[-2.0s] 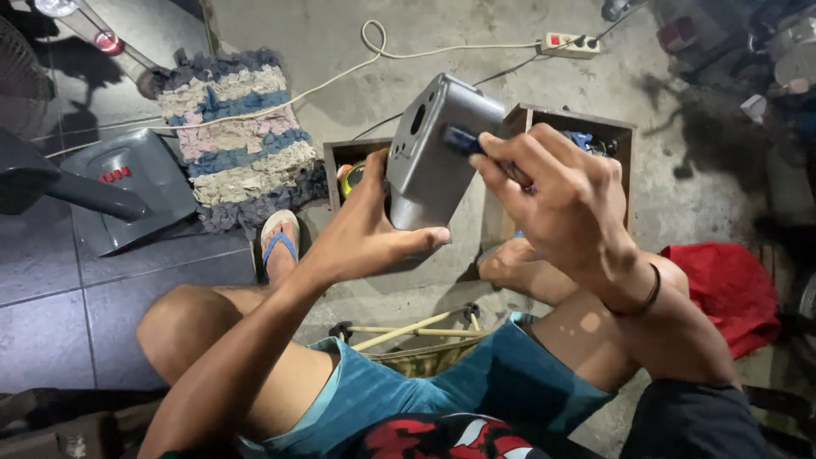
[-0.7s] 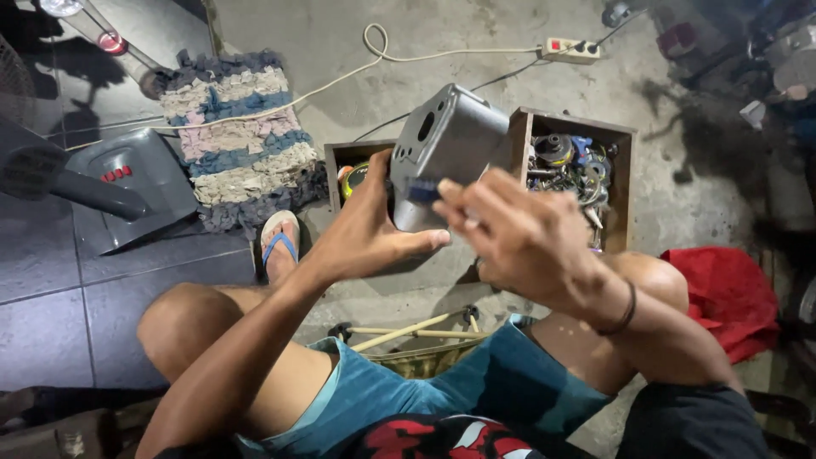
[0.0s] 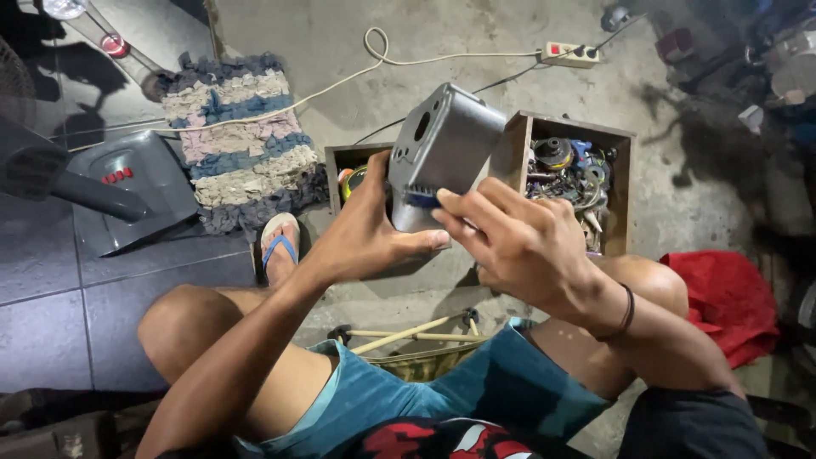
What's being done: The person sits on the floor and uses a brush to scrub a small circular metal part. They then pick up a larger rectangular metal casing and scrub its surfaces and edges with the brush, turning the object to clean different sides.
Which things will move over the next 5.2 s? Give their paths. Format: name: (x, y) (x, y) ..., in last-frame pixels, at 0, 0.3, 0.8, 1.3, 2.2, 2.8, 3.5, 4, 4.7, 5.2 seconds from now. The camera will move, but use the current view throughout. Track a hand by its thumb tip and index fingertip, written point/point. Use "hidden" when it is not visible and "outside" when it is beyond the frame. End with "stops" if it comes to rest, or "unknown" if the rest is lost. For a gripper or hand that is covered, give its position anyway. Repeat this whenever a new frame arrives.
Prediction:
gray metal casing: (441, 154) (440, 150) (433, 147) (427, 139) (422, 139) (420, 133) (420, 134) (427, 136) (438, 151) (443, 156)
small blue brush: (437, 203) (451, 190) (457, 183) (469, 172) (442, 211) (454, 198) (459, 199) (479, 161) (470, 162) (433, 205)
left hand: (445, 235)/(410, 152) (444, 236)/(405, 148) (441, 234)/(402, 150) (434, 223)/(397, 144) (433, 224)/(397, 144) (428, 223)/(389, 136) (428, 219)/(393, 139) (430, 227)/(398, 148) (445, 236)/(406, 154) (445, 240)/(411, 155)
right hand: (439, 214)/(447, 198) (449, 198)/(462, 186) (462, 191)/(469, 182) (476, 178)/(481, 176) (450, 219)/(461, 205) (460, 208)/(471, 201) (462, 213)/(474, 200) (480, 170)/(498, 167) (473, 172)/(486, 163) (438, 217)/(446, 200)

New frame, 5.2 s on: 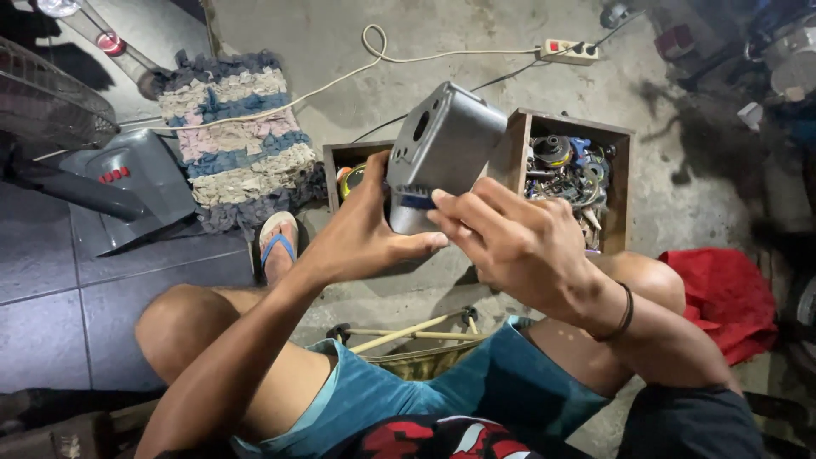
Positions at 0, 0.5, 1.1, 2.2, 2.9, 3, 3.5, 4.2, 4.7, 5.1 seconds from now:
small blue brush: (431, 204) (476, 148) (473, 155) (502, 130) (457, 174) (479, 146) (450, 178) (453, 174) (466, 167) (460, 177)
left hand: (443, 239)/(408, 154) (440, 227)/(398, 149) (445, 208)/(410, 155) (458, 191)/(407, 110) (464, 188)/(406, 113) (461, 187)/(408, 115) (457, 189)/(403, 116) (457, 193)/(398, 116) stops
right hand: (435, 216)/(444, 199) (475, 152)/(488, 149) (454, 163)/(458, 146) (494, 138)/(495, 109) (452, 187)/(460, 165) (471, 154)/(483, 141) (449, 192)/(458, 176) (453, 188)/(460, 168) (465, 177)/(471, 162) (458, 184)/(467, 166)

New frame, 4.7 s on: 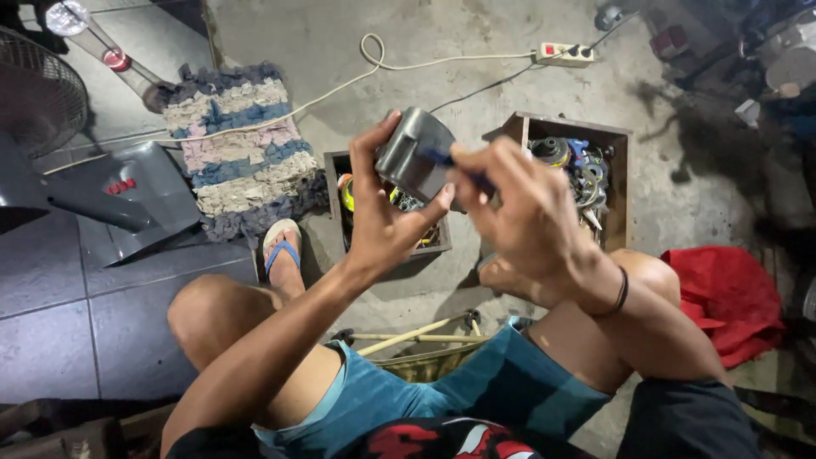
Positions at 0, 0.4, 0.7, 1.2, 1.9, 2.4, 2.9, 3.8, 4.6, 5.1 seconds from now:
small blue brush: (459, 167) (453, 177) (452, 181) (472, 152) (459, 167) (449, 179) (451, 173) (460, 155) (452, 172) (464, 146)
left hand: (449, 192)/(395, 121) (445, 194)/(397, 121) (444, 194)/(400, 123) (448, 197)/(398, 122) (448, 192)/(393, 120) (448, 196)/(392, 118) (449, 197)/(393, 122) (440, 191)/(385, 118) (435, 186)/(376, 114) (434, 175)/(378, 119)
right hand: (458, 177)/(464, 162) (451, 184)/(460, 166) (450, 194)/(453, 171) (472, 164)/(481, 150) (455, 180)/(463, 165) (447, 191)/(454, 170) (450, 184)/(459, 166) (458, 167)/(470, 155) (449, 183)/(457, 167) (459, 156)/(468, 142)

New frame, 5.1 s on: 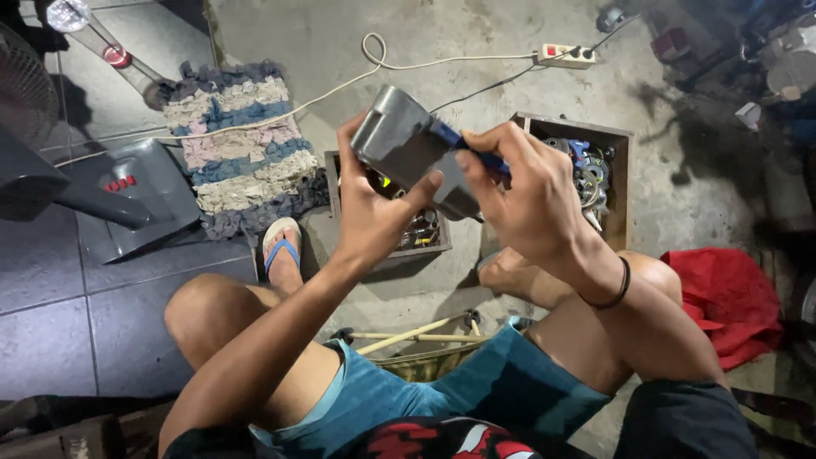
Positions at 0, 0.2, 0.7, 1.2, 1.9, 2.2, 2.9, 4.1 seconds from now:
gray metal casing: (413, 149) (416, 155) (404, 146) (398, 144) (390, 141) (392, 141) (395, 141) (407, 142)
small blue brush: (467, 147) (468, 147) (460, 169) (461, 157) (459, 162) (469, 151) (465, 156) (484, 150)
left hand: (436, 176)/(380, 119) (406, 161)/(387, 126) (386, 151)/(372, 132) (379, 148)/(362, 134) (369, 146)/(353, 124) (370, 145)/(355, 125) (401, 157)/(356, 111) (449, 196)/(368, 113)
right hand: (462, 157)/(471, 143) (462, 157)/(471, 146) (459, 178)/(466, 165) (459, 167)/(473, 161) (461, 174)/(475, 166) (468, 163)/(482, 156) (461, 165)/(475, 157) (484, 159)/(493, 149)

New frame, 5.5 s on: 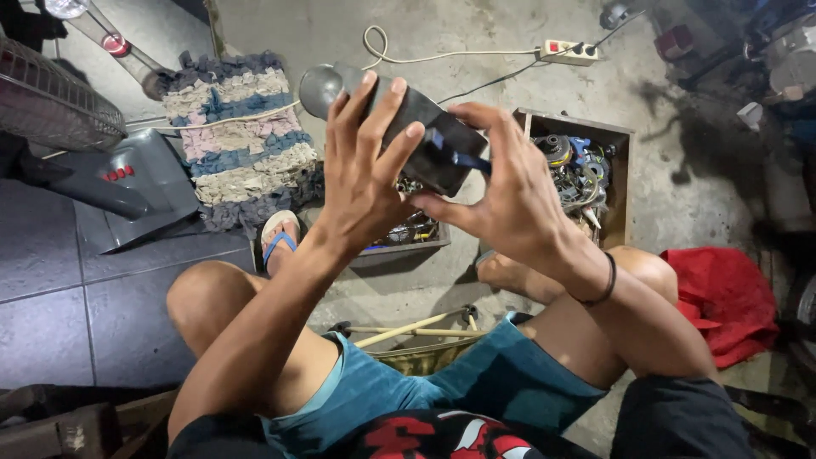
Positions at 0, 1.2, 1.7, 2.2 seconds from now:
gray metal casing: (393, 124) (386, 56) (366, 59) (385, 70)
small blue brush: (462, 158) (476, 109) (469, 94) (487, 106)
left hand: (449, 186)/(413, 128) (358, 29)/(413, 51) (350, 49)/(373, 61) (366, 52)/(394, 62)
right hand: (414, 201)/(456, 114) (419, 151)/(462, 62) (461, 100)/(466, 81) (480, 113)/(493, 109)

